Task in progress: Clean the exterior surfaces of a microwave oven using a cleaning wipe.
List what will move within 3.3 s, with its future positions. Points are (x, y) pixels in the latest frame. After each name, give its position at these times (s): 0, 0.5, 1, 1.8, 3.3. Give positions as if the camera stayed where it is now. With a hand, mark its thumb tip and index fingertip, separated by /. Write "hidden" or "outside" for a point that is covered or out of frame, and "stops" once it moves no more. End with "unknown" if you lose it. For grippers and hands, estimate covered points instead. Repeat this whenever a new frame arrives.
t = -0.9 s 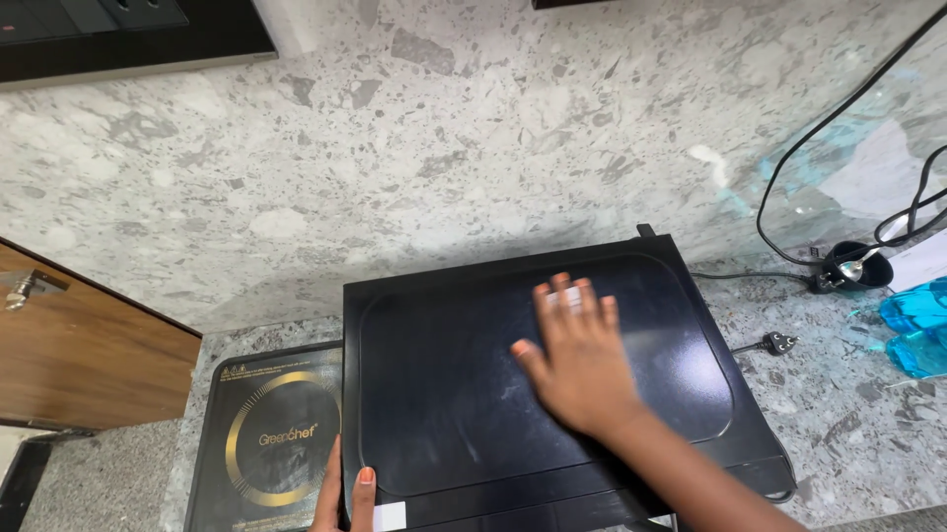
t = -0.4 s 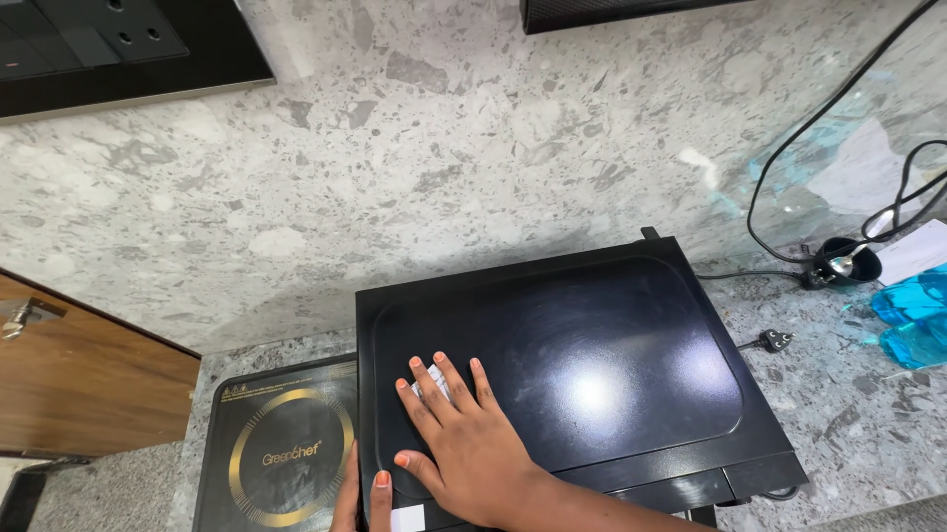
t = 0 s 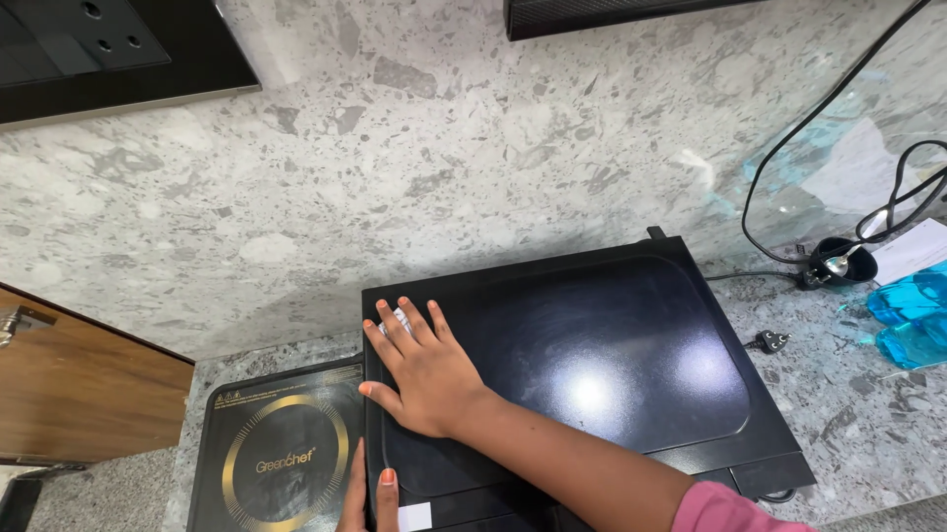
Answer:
small white cleaning wipe: (395, 324) (544, 403) (579, 379) (691, 271) (423, 478)
left hand: (385, 473)/(360, 443) (384, 469)/(360, 441) (383, 470)/(359, 442) (378, 470)/(358, 442) (345, 490)/(369, 437)
right hand: (367, 391)/(374, 323) (517, 512)/(519, 405) (544, 473)/(559, 367) (646, 319)/(672, 255) outside/(392, 496)

